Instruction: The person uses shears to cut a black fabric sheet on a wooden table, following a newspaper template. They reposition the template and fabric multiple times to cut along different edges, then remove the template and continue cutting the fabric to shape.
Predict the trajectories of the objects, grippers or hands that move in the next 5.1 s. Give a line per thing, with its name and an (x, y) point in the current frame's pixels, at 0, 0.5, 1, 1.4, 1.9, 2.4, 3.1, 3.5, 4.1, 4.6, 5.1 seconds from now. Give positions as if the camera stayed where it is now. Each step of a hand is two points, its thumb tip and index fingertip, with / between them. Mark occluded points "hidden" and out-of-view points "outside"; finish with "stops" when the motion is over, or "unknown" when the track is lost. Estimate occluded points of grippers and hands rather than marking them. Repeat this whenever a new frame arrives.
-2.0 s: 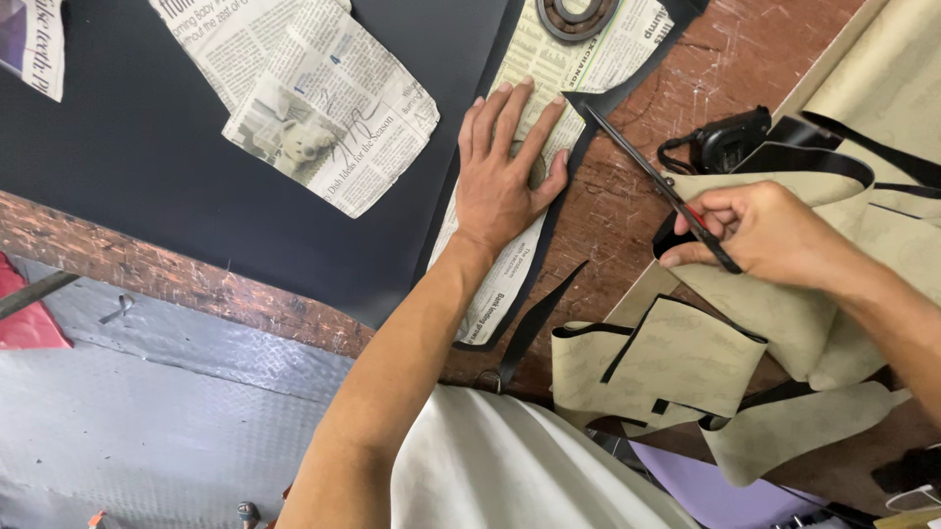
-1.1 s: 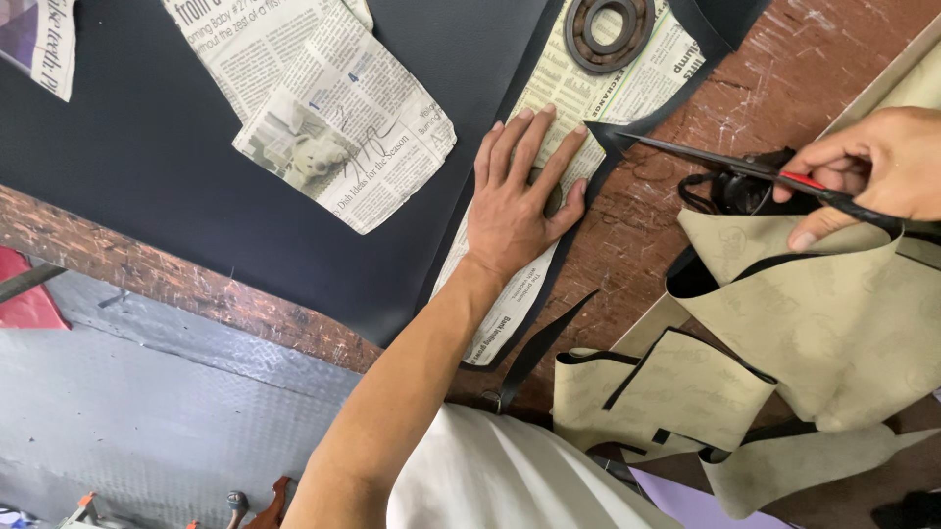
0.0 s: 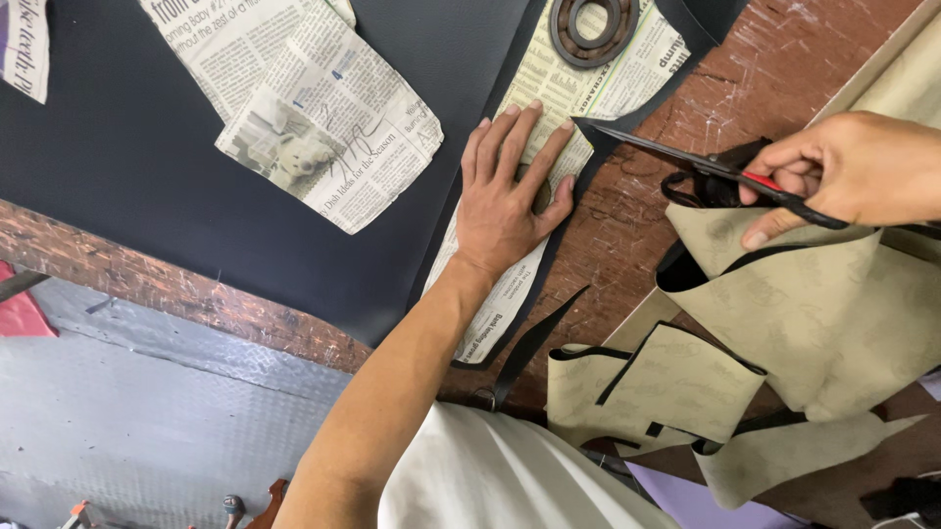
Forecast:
red and black handled shears: (720, 169) (721, 222) (673, 211) (681, 213) (686, 204) (708, 189) (702, 189) (660, 336) (667, 383) stops
round metal disc weight: (543, 195) hidden hidden hidden hidden hidden hidden hidden (534, 186) (617, 342) (617, 342)
blue and yellow adjustable wrench: hidden hidden hidden hidden hidden hidden hidden (466, 321) hidden hidden (569, 279)
left hand: (569, 178)/(570, 127) (567, 179)/(566, 127) (567, 180)/(567, 130) (567, 181)/(568, 131) (568, 181)/(568, 131) (569, 182)/(567, 130) (567, 184)/(562, 131) (550, 212)/(550, 154) (554, 228)/(556, 201) (511, 300)/(517, 277) (345, 235)/(311, 191)
right hand: (744, 246)/(765, 207) (748, 303)/(753, 273) (678, 297)/(691, 270) (680, 293)/(695, 263) (692, 282)/(710, 256) (717, 257)/(730, 227) (709, 268)/(726, 235) (633, 405)/(661, 379) (639, 430)/(684, 410) (464, 334)/(489, 300) (548, 283)/(596, 236)

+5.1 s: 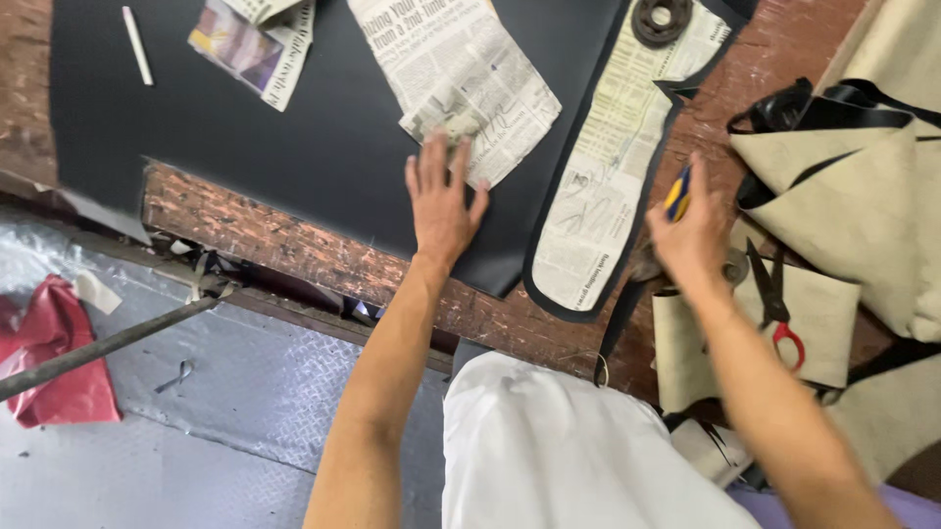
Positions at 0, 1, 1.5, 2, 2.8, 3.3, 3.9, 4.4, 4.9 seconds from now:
long newspaper template: (610, 154) (608, 150) (913, 115) hidden hidden hidden hidden hidden hidden
dark ball bearing ring: (662, 18) (740, 35) (744, 51) (744, 51) (744, 51) (744, 51) (744, 51) hidden hidden
blue and yellow adjustable wrench: (673, 206) (695, 223) stops
long black fabric piece with beige backing: (656, 154) (656, 154) (656, 154) (656, 154) (656, 154) (624, 228) (510, 95) (497, 145) (500, 158)
folded newspaper pattern with dog photo: (459, 81) (459, 81) (459, 81) (410, 71) outside outside stops
left hand: (487, 187)/(472, 143) (605, 127)/(605, 78) (608, 121)/(610, 74) (475, 190)/(468, 144) (296, 21)/outside (492, 244)/(492, 106) (452, 162)/(436, 102) (448, 177)/(473, 86) (469, 169)/(493, 81)
right hand: (656, 211)/(694, 157) (700, 62)/outside outside unknown

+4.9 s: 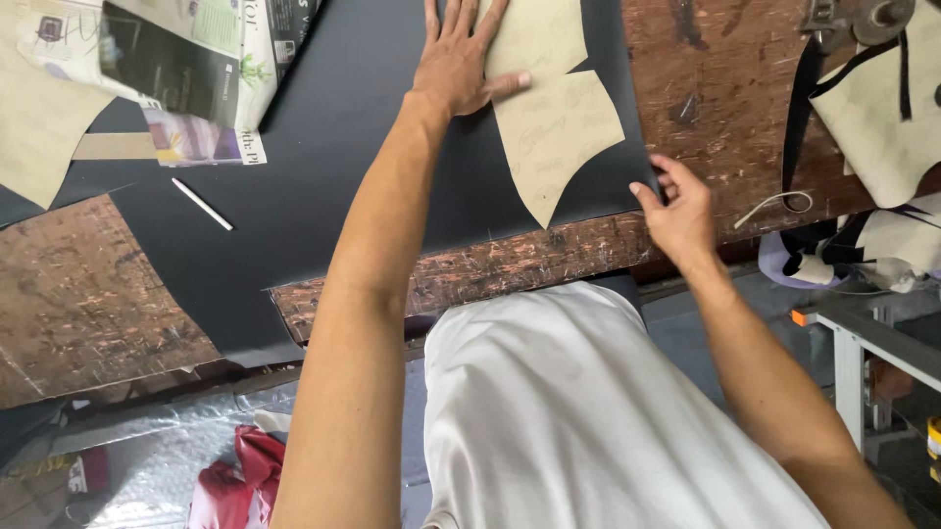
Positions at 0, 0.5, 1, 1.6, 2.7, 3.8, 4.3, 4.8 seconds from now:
round metal disc weight: (884, 16) (884, 16) (884, 16) (884, 16) (884, 16) (884, 16) (895, 12) (561, 113)
long black fabric piece with beige backing: (544, 66) (548, 61) (545, 51) (552, 73) (549, 30) stops
left hand: (529, 93)/outside (521, 103)/outside (517, 115)/outside (511, 118)/(494, 7) (507, 121)/outside (508, 122)/outside (521, 126)/(513, 31) (551, 197)/(516, 108)
right hand: (632, 188)/(649, 160) (666, 225)/(659, 234) (579, 194)/(594, 138) (565, 200)/(576, 144) outside outside (912, 21)/(914, 6) (572, 122)/(564, 103)

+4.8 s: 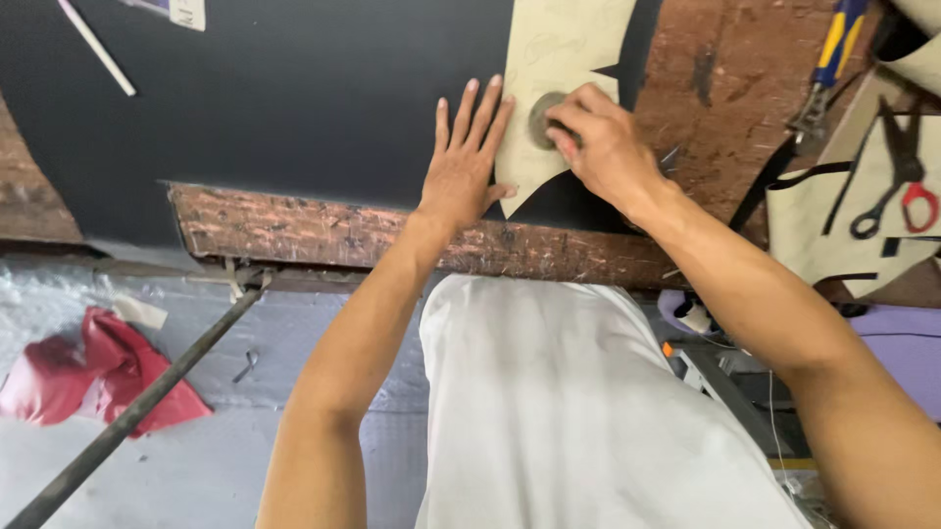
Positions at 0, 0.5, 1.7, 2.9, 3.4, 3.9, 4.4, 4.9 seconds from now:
red and black handled shears: (904, 169) (904, 169) hidden (903, 158) (901, 172) (751, 211) (605, 249) (540, 300)
blue and yellow adjustable wrench: (829, 66) (834, 52) outside outside hidden hidden hidden hidden
left hand: (512, 198)/(511, 97) (515, 196)/(510, 95) (513, 191)/(509, 90) outside unknown
right hand: (560, 136)/(560, 114) (805, 83)/(832, 73) outside (876, 210)/(909, 190) (862, 240)/(916, 198) unknown

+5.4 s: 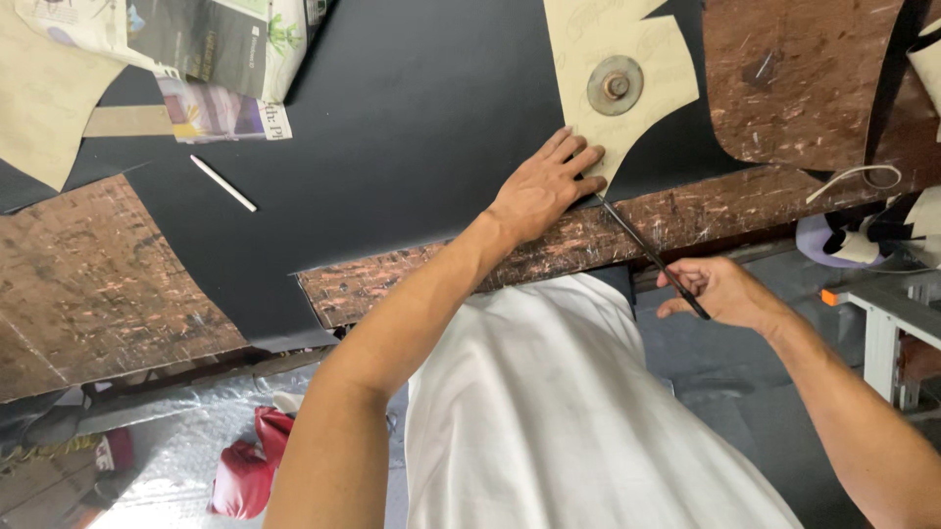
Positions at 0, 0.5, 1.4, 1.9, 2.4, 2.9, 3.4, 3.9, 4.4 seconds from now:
red and black handled shears: (657, 263) (649, 260) (643, 260) (638, 260) (635, 275) (624, 283) (613, 284) (587, 191) (583, 182)
left hand: (568, 195)/(599, 184) (570, 193)/(599, 183) (581, 185)/(602, 186) (582, 185)/(601, 188) (619, 220)/(611, 191) (625, 228)/(621, 205) (625, 230)/(616, 204) (626, 219)/(616, 200) (632, 201)/(618, 187)
right hand: (659, 315)/(664, 292) (649, 314)/(660, 292) (637, 308)/(650, 290) (626, 303)/(641, 289) (613, 297)/(621, 282) (600, 284)/(611, 273) (605, 265)/(608, 264) (590, 241)/(594, 214) (582, 229)/(595, 199)

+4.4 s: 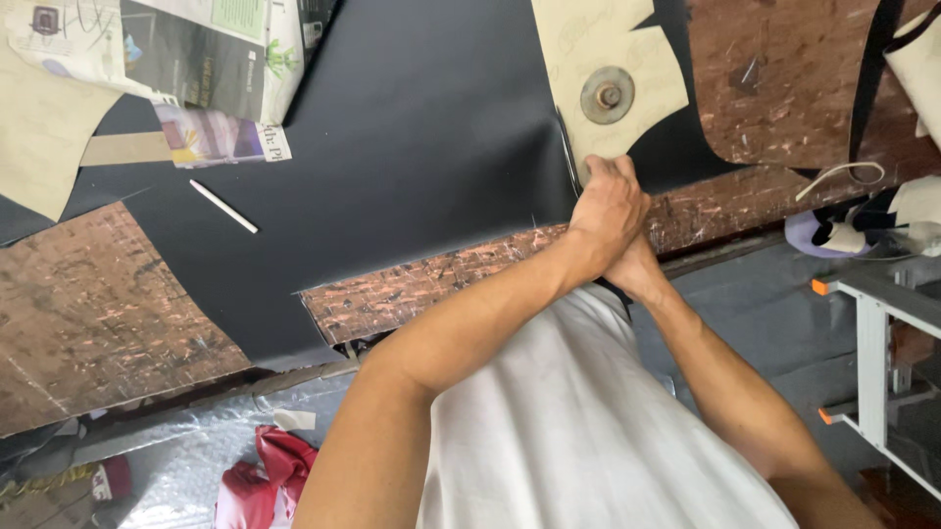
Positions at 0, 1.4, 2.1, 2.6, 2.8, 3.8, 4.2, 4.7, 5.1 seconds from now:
red and black handled shears: (578, 188) (575, 315) (571, 276) (573, 270) (577, 260) (572, 236) (573, 223) (564, 223) (566, 212)
left hand: (627, 206)/(613, 193) (580, 193)/(604, 177) (582, 196)/(599, 184) (579, 190)/(598, 183) (575, 186)/(598, 180) (586, 170)/(626, 133) (585, 168)/(631, 133) (622, 163)/(620, 154) (611, 133)/(653, 123)
right hand: (579, 235)/(590, 205) (550, 352)/(554, 336) (538, 306)/(547, 296) (534, 300)/(545, 295) (537, 286)/(548, 282) (535, 252)/(542, 252) (534, 240)/(538, 240) (533, 232)/(535, 235) (535, 220)/(536, 223)

